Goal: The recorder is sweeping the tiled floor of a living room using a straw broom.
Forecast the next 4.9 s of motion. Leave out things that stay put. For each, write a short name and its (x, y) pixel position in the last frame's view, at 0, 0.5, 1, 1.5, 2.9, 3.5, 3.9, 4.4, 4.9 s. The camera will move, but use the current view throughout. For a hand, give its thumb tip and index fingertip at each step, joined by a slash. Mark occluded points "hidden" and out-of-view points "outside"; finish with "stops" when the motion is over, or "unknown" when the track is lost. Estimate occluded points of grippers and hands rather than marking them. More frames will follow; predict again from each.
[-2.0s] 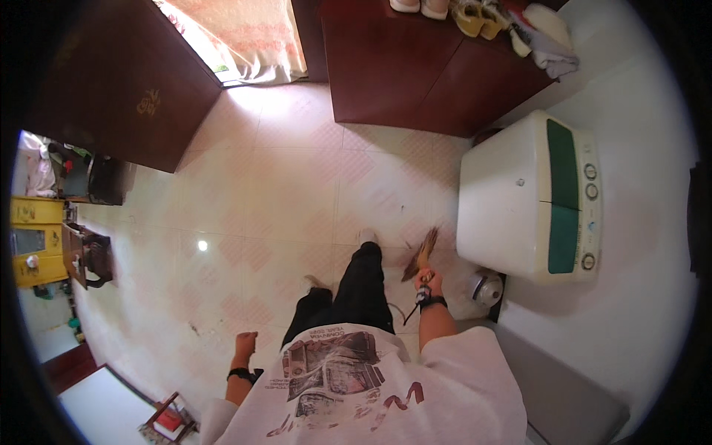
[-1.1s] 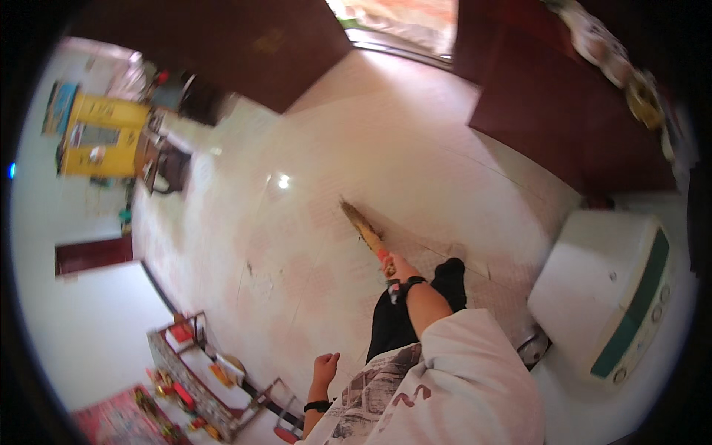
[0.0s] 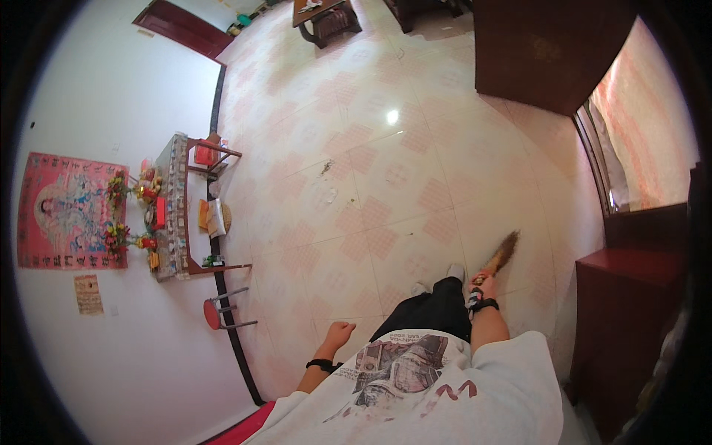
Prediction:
straw broom with red handle: (498, 258) (413, 211) (432, 241) (365, 204) (413, 301) (364, 192) (334, 191) (315, 185) (334, 131)
left hand: (354, 326)/(349, 333) (348, 318)/(346, 324) (305, 283)/(299, 291) (299, 304)/(297, 310) (296, 304)/(296, 310) (267, 303)/(266, 311) (271, 294)/(270, 304) (274, 274)/(277, 279) (280, 267)/(283, 274)
right hand: (487, 272)/(487, 275) (451, 241)/(445, 246) (431, 258)/(429, 259) (380, 227)/(377, 228) (438, 318)/(422, 314) (359, 213)/(356, 212) (340, 209)/(339, 208) (338, 183)/(334, 185) (353, 120)/(343, 128)

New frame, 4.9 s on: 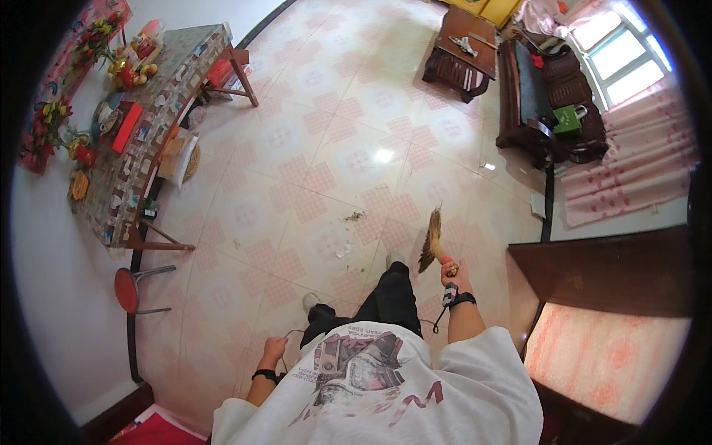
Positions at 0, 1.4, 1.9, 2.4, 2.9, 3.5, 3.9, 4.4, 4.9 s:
straw broom with red handle: (435, 246) (430, 242) (505, 199) (502, 166) (467, 193) (506, 192) (444, 216) (422, 213) (435, 151)
left hand: (286, 339)/(284, 345) (420, 362)/(425, 369) (440, 337)/(440, 344) (519, 287)/(518, 298) (509, 301)/(509, 312) (503, 314)/(504, 324) (488, 345)/(489, 349) (457, 311)/(456, 318) (458, 280)/(463, 288)
right hand: (462, 258)/(450, 258) (462, 232)/(469, 242) (519, 201)/(519, 204) (506, 188)/(508, 191) (487, 209)/(493, 211) (512, 208)/(514, 212) (461, 227)/(467, 230) (447, 192)/(448, 199) (437, 146)/(439, 148)

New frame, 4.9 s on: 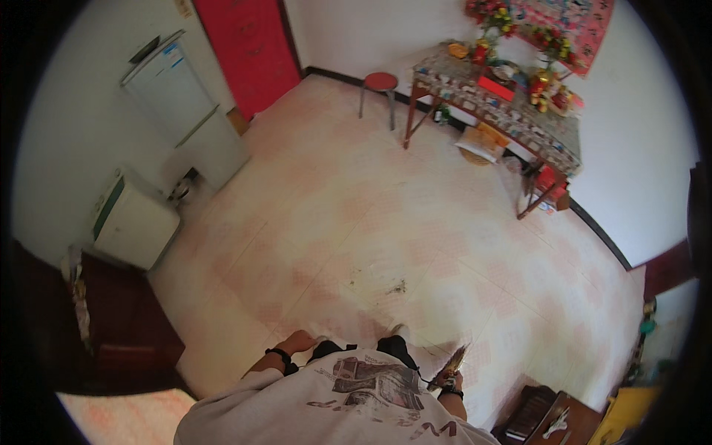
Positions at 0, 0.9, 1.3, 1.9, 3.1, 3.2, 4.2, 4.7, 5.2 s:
straw broom with red handle: (452, 366) (400, 256) (291, 267) (222, 326) (161, 369) (160, 369) (176, 378) (168, 375) (195, 403)
left hand: (317, 341)/(306, 345) (301, 381)/(305, 388) (296, 393)/(303, 396) (271, 373)/(280, 375) (277, 358)/(281, 361) (279, 346)/(282, 351) (196, 323)/(198, 316) (207, 308)/(205, 303) (181, 309)/(178, 300)
right hand: (457, 370)/(454, 370) (413, 260)/(408, 264) (310, 256)/(312, 262) (215, 284)/(228, 289) (155, 356)/(157, 359) (156, 358)/(157, 361) (166, 366)/(163, 362) (158, 368)/(157, 367) (191, 390)/(189, 389)

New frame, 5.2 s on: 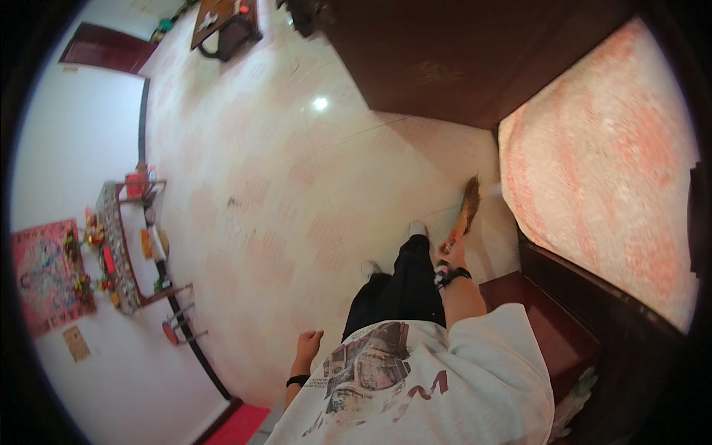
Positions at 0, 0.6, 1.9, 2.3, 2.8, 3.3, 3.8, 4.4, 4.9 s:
straw broom with red handle: (464, 216) (375, 192) (282, 220) (291, 234) (312, 267) (239, 245) (191, 274) (208, 344) (209, 314)
left hand: (321, 333)/(317, 342) (354, 367)/(355, 374) (286, 352)/(286, 363) (290, 363)/(294, 370) (276, 367)/(280, 370) (231, 355)/(235, 361) (244, 365)/(249, 369) (265, 377)/(272, 380) (250, 385)/(255, 389)
right hand: (455, 237)/(453, 241) (414, 205)/(409, 210) (313, 234)/(310, 237) (325, 247)/(321, 251) (310, 263)/(310, 264) (238, 251)/(238, 253) (199, 271)/(202, 278) (204, 331)/(204, 335) (213, 299)/(212, 302)

